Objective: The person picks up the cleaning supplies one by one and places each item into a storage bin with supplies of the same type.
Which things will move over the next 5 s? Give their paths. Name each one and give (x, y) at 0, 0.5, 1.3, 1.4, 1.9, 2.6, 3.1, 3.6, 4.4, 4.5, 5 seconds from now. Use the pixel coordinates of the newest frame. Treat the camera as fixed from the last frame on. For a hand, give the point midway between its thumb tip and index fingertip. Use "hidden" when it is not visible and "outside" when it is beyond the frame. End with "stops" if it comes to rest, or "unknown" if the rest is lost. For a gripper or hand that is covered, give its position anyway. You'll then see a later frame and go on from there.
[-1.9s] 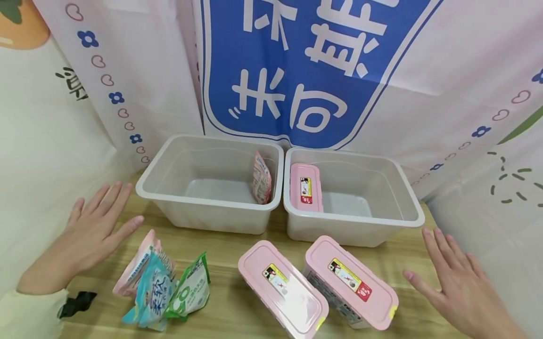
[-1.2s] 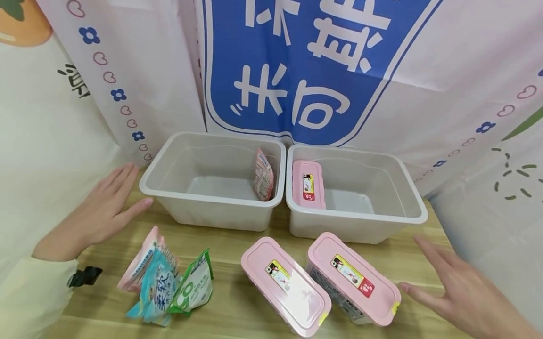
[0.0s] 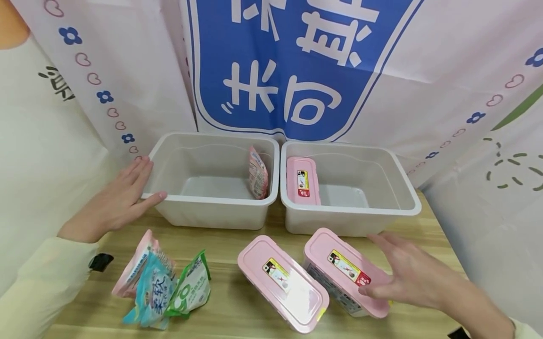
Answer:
white tub with pink lid: (347, 275) (347, 275) (346, 275) (346, 275) (345, 275) (347, 276) (352, 274) (359, 271) (368, 258) (369, 254) (377, 233)
right hand: (354, 260) (348, 263) (339, 276) (339, 277) (340, 278) (342, 272) (346, 271) (354, 264) (361, 247) (361, 244) (367, 222)

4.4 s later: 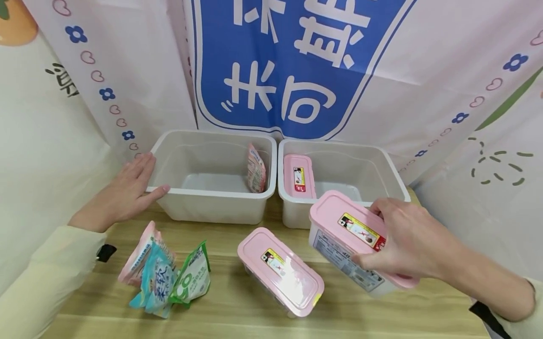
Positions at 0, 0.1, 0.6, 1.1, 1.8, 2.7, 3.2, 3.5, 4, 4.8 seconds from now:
white tub with pink lid: (360, 245) (361, 241) (368, 221) (371, 203) (363, 184) (355, 157) (346, 152) (344, 155) (343, 158) (340, 164)
right hand: (354, 236) (354, 232) (359, 212) (363, 194) (357, 175) (345, 148) (336, 138) (334, 139) (333, 143) (330, 153)

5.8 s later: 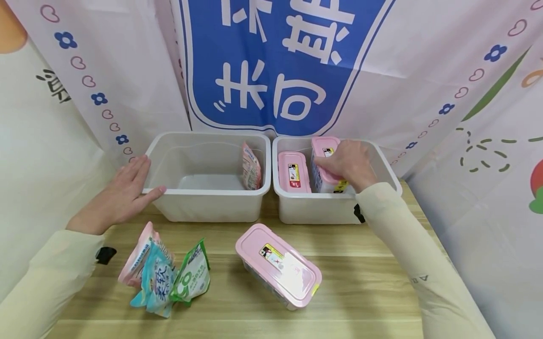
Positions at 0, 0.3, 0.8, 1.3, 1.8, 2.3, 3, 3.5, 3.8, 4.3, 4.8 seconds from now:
right hand: (319, 163) (318, 164) (316, 169) (316, 170) (313, 173) stops

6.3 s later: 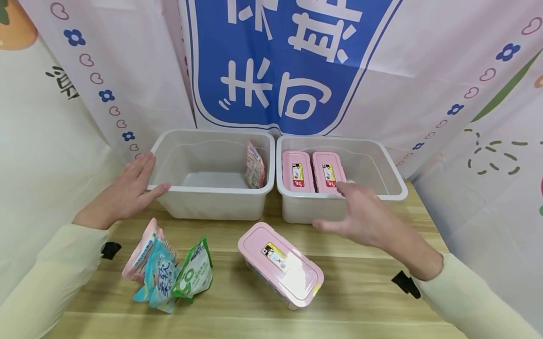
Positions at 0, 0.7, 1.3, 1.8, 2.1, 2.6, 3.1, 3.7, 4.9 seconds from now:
white tub with pink lid: (280, 266) (280, 266) (280, 266) (279, 266) (279, 266) (279, 265) (281, 264) (298, 255) (355, 220)
right hand: (317, 204) (294, 239) (281, 255) (273, 272) (270, 272) (272, 264) (274, 261) (291, 254) (344, 213)

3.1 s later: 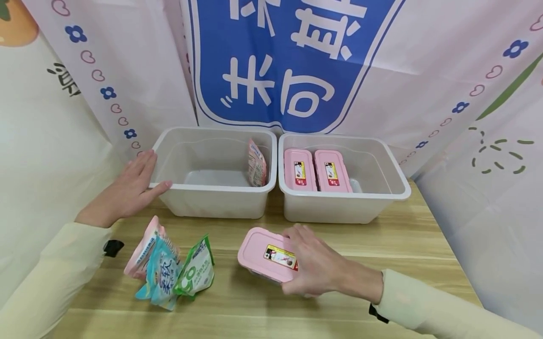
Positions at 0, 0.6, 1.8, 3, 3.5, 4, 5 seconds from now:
white tub with pink lid: (283, 263) (299, 254) (357, 221) (376, 171) (380, 156) (385, 148) (377, 158)
right hand: (276, 260) (293, 253) (346, 212) (371, 157) (373, 144) (377, 137) (368, 153)

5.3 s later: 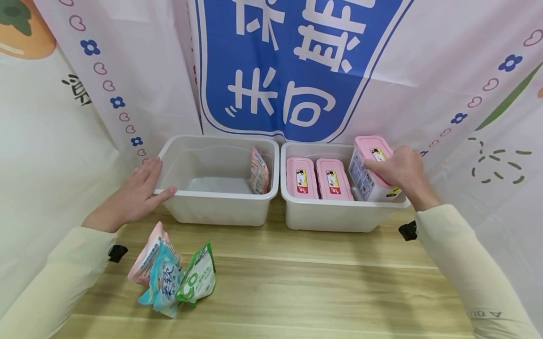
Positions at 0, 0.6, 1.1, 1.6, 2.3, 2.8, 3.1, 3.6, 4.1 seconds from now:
white tub with pink lid: (375, 169) (371, 175) (369, 177) (367, 179) (364, 180) stops
right hand: (366, 166) (363, 174) (361, 177) (358, 178) (355, 183) (353, 184) (352, 186) (351, 187) (356, 186)

